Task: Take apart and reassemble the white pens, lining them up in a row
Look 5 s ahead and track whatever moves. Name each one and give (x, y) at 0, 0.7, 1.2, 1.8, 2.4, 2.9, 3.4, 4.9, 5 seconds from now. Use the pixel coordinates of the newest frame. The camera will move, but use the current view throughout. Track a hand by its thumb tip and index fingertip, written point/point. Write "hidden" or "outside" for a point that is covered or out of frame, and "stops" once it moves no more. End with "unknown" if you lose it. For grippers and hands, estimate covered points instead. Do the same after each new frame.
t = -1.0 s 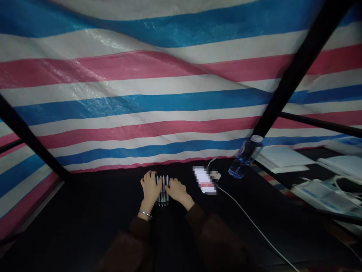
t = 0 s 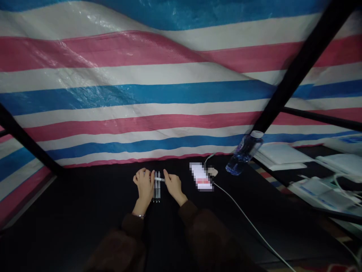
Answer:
left hand: (153, 172)/(152, 174) (149, 172)/(150, 180) (152, 172)/(152, 182) (151, 172)/(150, 180) (150, 171)/(149, 181) (152, 172)/(151, 182) (152, 172)/(150, 182) (149, 176)/(150, 176) (149, 177)/(150, 176)
right hand: (164, 171)/(166, 185) (162, 171)/(168, 180) (165, 168)/(171, 181) (164, 170)/(163, 178) (166, 170)/(167, 175) (163, 172)/(164, 177) (164, 172)/(164, 176) (162, 176)/(159, 174) (163, 176)/(159, 176)

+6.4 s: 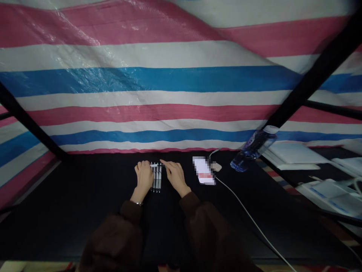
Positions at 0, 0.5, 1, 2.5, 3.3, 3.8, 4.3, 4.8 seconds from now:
white pen with grey grip: (154, 165) (145, 161) (142, 161) (152, 162) (157, 167) (157, 168) (156, 166) (160, 167)
left hand: (148, 168)/(150, 166) (144, 164)/(146, 162) (144, 161)/(145, 164) (154, 164)/(152, 162) (151, 169)/(157, 165) (151, 169)/(156, 167) (151, 168)/(156, 166) (160, 168)/(161, 164)
right hand: (168, 168)/(160, 163) (178, 160)/(180, 154) (174, 160)/(176, 157) (169, 165)/(167, 161) (163, 169)/(161, 167) (160, 171)/(159, 167) (162, 168)/(163, 167) (168, 161)/(170, 169)

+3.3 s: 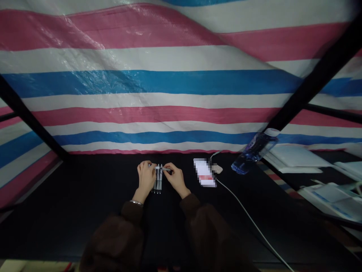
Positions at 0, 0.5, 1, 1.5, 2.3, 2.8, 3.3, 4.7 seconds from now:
left hand: (152, 170)/(158, 167) (152, 170)/(157, 168) (152, 169)/(157, 167) (161, 169)/(162, 165) (160, 169)/(162, 167) (160, 169)/(161, 168) (159, 169)/(161, 169) (157, 168)/(159, 165)
right hand: (164, 170)/(162, 168) (161, 172)/(160, 169) (163, 169)/(164, 168) (169, 162)/(171, 170) (168, 163)/(166, 166) (166, 164)/(167, 168) (165, 165)/(169, 171) (164, 164)/(167, 177)

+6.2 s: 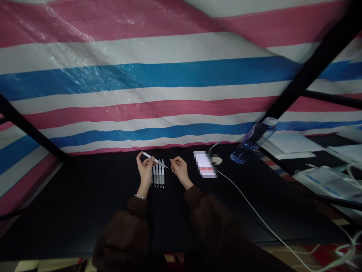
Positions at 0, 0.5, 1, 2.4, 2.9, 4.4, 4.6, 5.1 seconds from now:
white pen with grey grip: (154, 160) (155, 161) (158, 162) (169, 165) (168, 166) (168, 167) stops
left hand: (153, 158)/(143, 152) (153, 158)/(144, 153) (156, 158)/(149, 151) (161, 168)/(158, 164) (159, 167)/(156, 165) (160, 167)/(158, 167) stops
right hand: (170, 159)/(175, 163) (170, 158)/(173, 164) (171, 157)/(172, 163) (167, 165)/(167, 158) (166, 167)/(166, 160) (166, 166)/(168, 160) (166, 166)/(168, 160) (169, 164)/(169, 162)

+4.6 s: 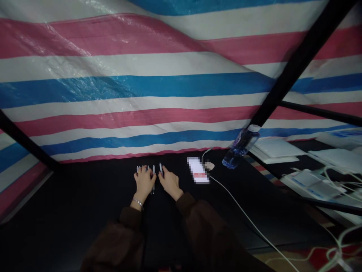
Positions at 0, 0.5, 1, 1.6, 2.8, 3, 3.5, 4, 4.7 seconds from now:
white pen with grey grip: (153, 179) (153, 180) (147, 166) (148, 168) (148, 169) (146, 168) (149, 167) (155, 170) (154, 171)
left hand: (155, 174)/(153, 176) (154, 174)/(153, 176) (147, 166)/(147, 167) (147, 167)/(150, 170) (147, 167)/(149, 170) (145, 166)/(147, 168) (150, 170)/(147, 162) (157, 172)/(157, 171) (156, 171)/(155, 171)
right hand: (160, 173)/(163, 167) (163, 170)/(163, 169) (166, 166)/(162, 165) (163, 171)/(156, 165) (161, 171)/(158, 169) (158, 172)/(155, 166) (161, 169)/(156, 166) (166, 169)/(161, 170) (162, 172)/(155, 165)

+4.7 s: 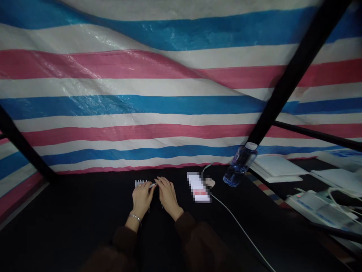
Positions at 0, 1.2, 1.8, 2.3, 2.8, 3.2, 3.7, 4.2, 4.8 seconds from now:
white pen with grey grip: (152, 186) (153, 185) (154, 185) (153, 184) (150, 184) (148, 185) (144, 182) (142, 178) (144, 178)
left hand: (155, 186)/(154, 186) (154, 185)/(154, 184) (155, 186)/(154, 187) (154, 185)/(153, 186) (152, 184)/(150, 188) (150, 183)/(149, 189) (144, 184)/(146, 179) (146, 180)/(145, 177) (145, 180)/(148, 183)
right hand: (161, 187)/(154, 180) (160, 186)/(154, 182) (160, 187)/(156, 181) (160, 186)/(153, 182) (156, 188)/(152, 183) (159, 186)/(155, 185) (166, 182)/(164, 175) (168, 180)/(170, 171) (167, 180)/(170, 173)

